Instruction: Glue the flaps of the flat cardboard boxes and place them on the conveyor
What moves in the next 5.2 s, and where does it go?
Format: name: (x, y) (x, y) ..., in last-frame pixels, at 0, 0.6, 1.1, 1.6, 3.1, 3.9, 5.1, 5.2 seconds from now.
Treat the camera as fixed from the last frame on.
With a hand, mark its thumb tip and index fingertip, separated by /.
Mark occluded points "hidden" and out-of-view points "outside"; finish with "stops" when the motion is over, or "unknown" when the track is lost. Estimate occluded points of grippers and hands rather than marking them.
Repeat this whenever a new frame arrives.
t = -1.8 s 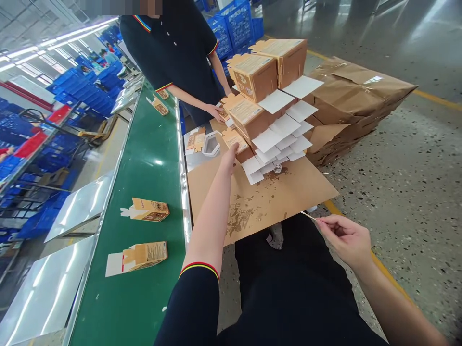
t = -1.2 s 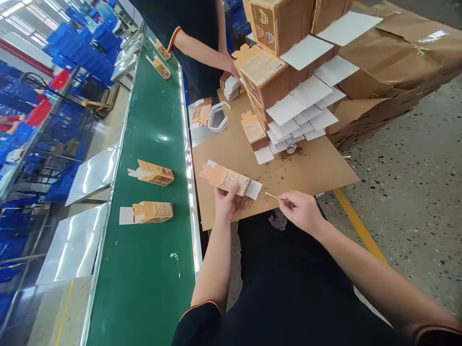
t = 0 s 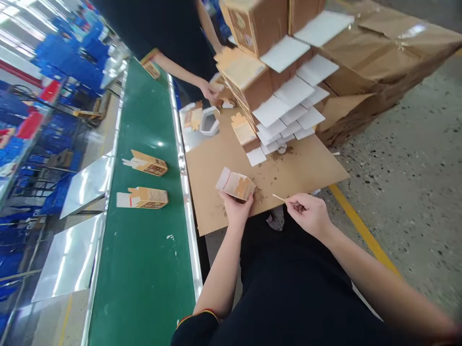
thin glue applicator stick: (280, 199) (277, 193) (302, 188) (309, 177) (273, 199) (290, 198) (304, 171) (292, 153)
small printed cardboard box: (237, 185) (128, 254) (130, 156) stops
small printed cardboard box: (245, 132) (245, 132) (245, 132) hidden (241, 180) hidden (147, 217) (147, 217)
small printed cardboard box: hidden hidden hidden hidden (204, 152) (204, 152) (199, 159) (198, 160)
left hand: (254, 193)/(231, 189) (165, 230)/(140, 250) (188, 195)/(182, 195) unknown
right hand: (284, 201)/(287, 209) (282, 195)/(284, 202) (307, 191)/(309, 197) (313, 180)/(312, 186) (279, 202)/(280, 210) (297, 201)/(296, 209) (308, 174)/(307, 178) (299, 157)/(300, 163)

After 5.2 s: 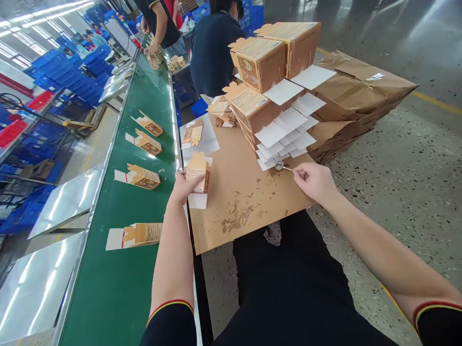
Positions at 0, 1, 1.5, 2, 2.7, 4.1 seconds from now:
thin glue applicator stick: (288, 169) (263, 208) (259, 217) (280, 217) (276, 212) (301, 187)
small printed cardboard box: (198, 175) (228, 196) (232, 199) (238, 204) (136, 259) (136, 171)
small printed cardboard box: (260, 62) (260, 62) (260, 62) (260, 62) (260, 62) (168, 78)
left hand: (203, 174)/(189, 170) (236, 201)/(223, 194) (243, 205)/(225, 197) (251, 210)/(230, 201) (156, 245)/(127, 264) (181, 134)/(142, 90)
right hand: (295, 173)/(296, 179) (268, 210)/(269, 217) (267, 220)/(268, 230) (287, 222)/(288, 232) (284, 214)/(285, 222) (307, 190)/(304, 197)

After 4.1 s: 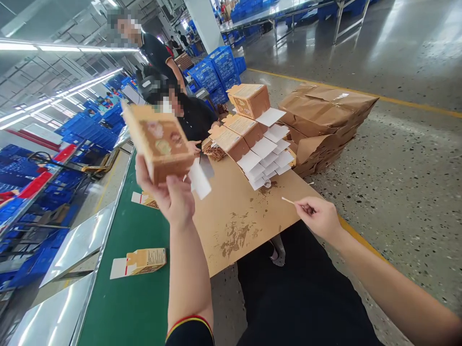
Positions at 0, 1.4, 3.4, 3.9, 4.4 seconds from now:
thin glue applicator stick: (289, 201) (256, 236) (292, 224) (291, 220) (263, 227)
small printed cardboard box: (160, 144) (225, 224) (140, 243) stops
small printed cardboard box: (228, 140) (228, 140) hidden (218, 151) (223, 218)
left hand: (174, 174)/(146, 148) (244, 232)/(220, 227) unknown
right hand: (295, 204)/(295, 210) (262, 239)/(265, 248) (299, 227)/(299, 235) (299, 224)/(298, 230) (270, 229)/(272, 238)

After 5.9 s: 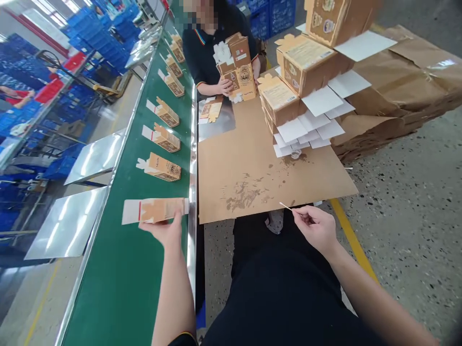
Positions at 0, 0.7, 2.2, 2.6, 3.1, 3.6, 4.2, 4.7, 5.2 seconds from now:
thin glue applicator stick: (287, 207) (271, 206) (324, 204) (268, 199) (264, 202) (282, 205) (289, 207) (292, 201) (298, 198)
small printed cardboard box: (160, 210) (155, 214) (175, 116) stops
small printed cardboard box: (338, 19) (338, 19) (226, 110) (234, 175) (236, 176) (243, 185) (241, 188) (150, 207) (165, 164)
left hand: (184, 206)/(151, 210) (172, 211)/(149, 214) (219, 142)/(193, 109) (243, 186)/(233, 178) (248, 191)/(231, 182) (254, 199)/(233, 187) (246, 200)/(228, 187) (173, 210)/(142, 215) unknown
right hand: (294, 210)/(292, 216) (279, 207)/(279, 214) (333, 211)/(327, 216) (275, 203)/(275, 212) (268, 206)/(269, 214) (288, 210)/(286, 218) (298, 212)/(294, 220) (301, 206)/(298, 212) (305, 203)/(302, 208)

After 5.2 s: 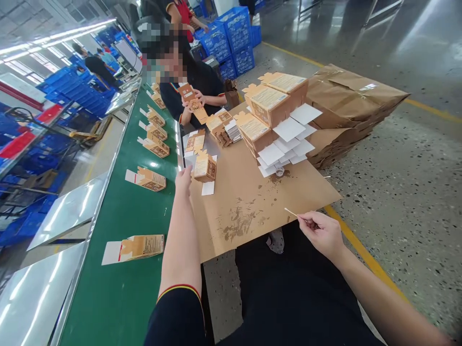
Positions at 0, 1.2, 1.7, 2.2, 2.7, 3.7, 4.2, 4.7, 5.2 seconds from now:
thin glue applicator stick: (292, 213) (257, 219) (252, 229) (275, 226) (281, 229) (290, 229) (278, 232) (291, 222) (311, 208)
small printed cardboard box: (204, 167) (220, 208) (223, 210) (231, 213) (232, 212) (191, 244) (173, 227) (151, 205) (151, 205)
small printed cardboard box: (269, 104) (269, 104) (269, 104) (269, 104) (269, 104) (269, 104) (269, 104) (269, 104) (246, 194)
right hand: (299, 217)/(298, 222) (265, 219)/(266, 227) (258, 231)/(260, 240) (282, 230)/(283, 240) (288, 234)/(289, 243) (297, 233)/(298, 241) (284, 233)/(286, 239) (297, 225)/(299, 230) (317, 210)/(315, 214)

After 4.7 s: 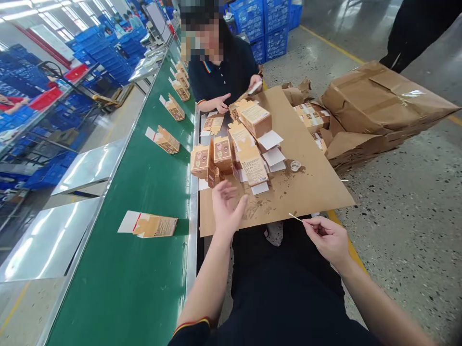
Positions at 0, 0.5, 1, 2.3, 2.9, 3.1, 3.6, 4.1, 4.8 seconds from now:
thin glue applicator stick: (296, 217) (320, 208) (299, 165) (269, 227) (280, 232) (282, 228) (287, 215) (299, 211) (311, 173)
small printed cardboard box: (253, 165) (257, 180) (240, 218) (236, 210) (237, 211) (223, 218) (144, 229) stops
small printed cardboard box: (201, 161) (201, 161) (201, 161) (201, 161) (201, 161) (201, 161) (201, 161) (201, 160) (197, 214)
left hand: (238, 193)/(222, 181) (255, 190)/(243, 177) (232, 219)/(231, 208) (247, 219)/(222, 212) (250, 218)/(228, 213) (236, 224)/(212, 221) (160, 235)/(120, 252) (212, 170)/(194, 160) (193, 218)/(181, 214)
right hand: (302, 221)/(302, 226) (326, 210)/(323, 215) (300, 165)/(303, 170) (276, 231)/(276, 240) (288, 235)/(286, 244) (290, 232)/(290, 241) (294, 218)/(296, 225) (307, 215)/(305, 220) (318, 179)/(317, 180)

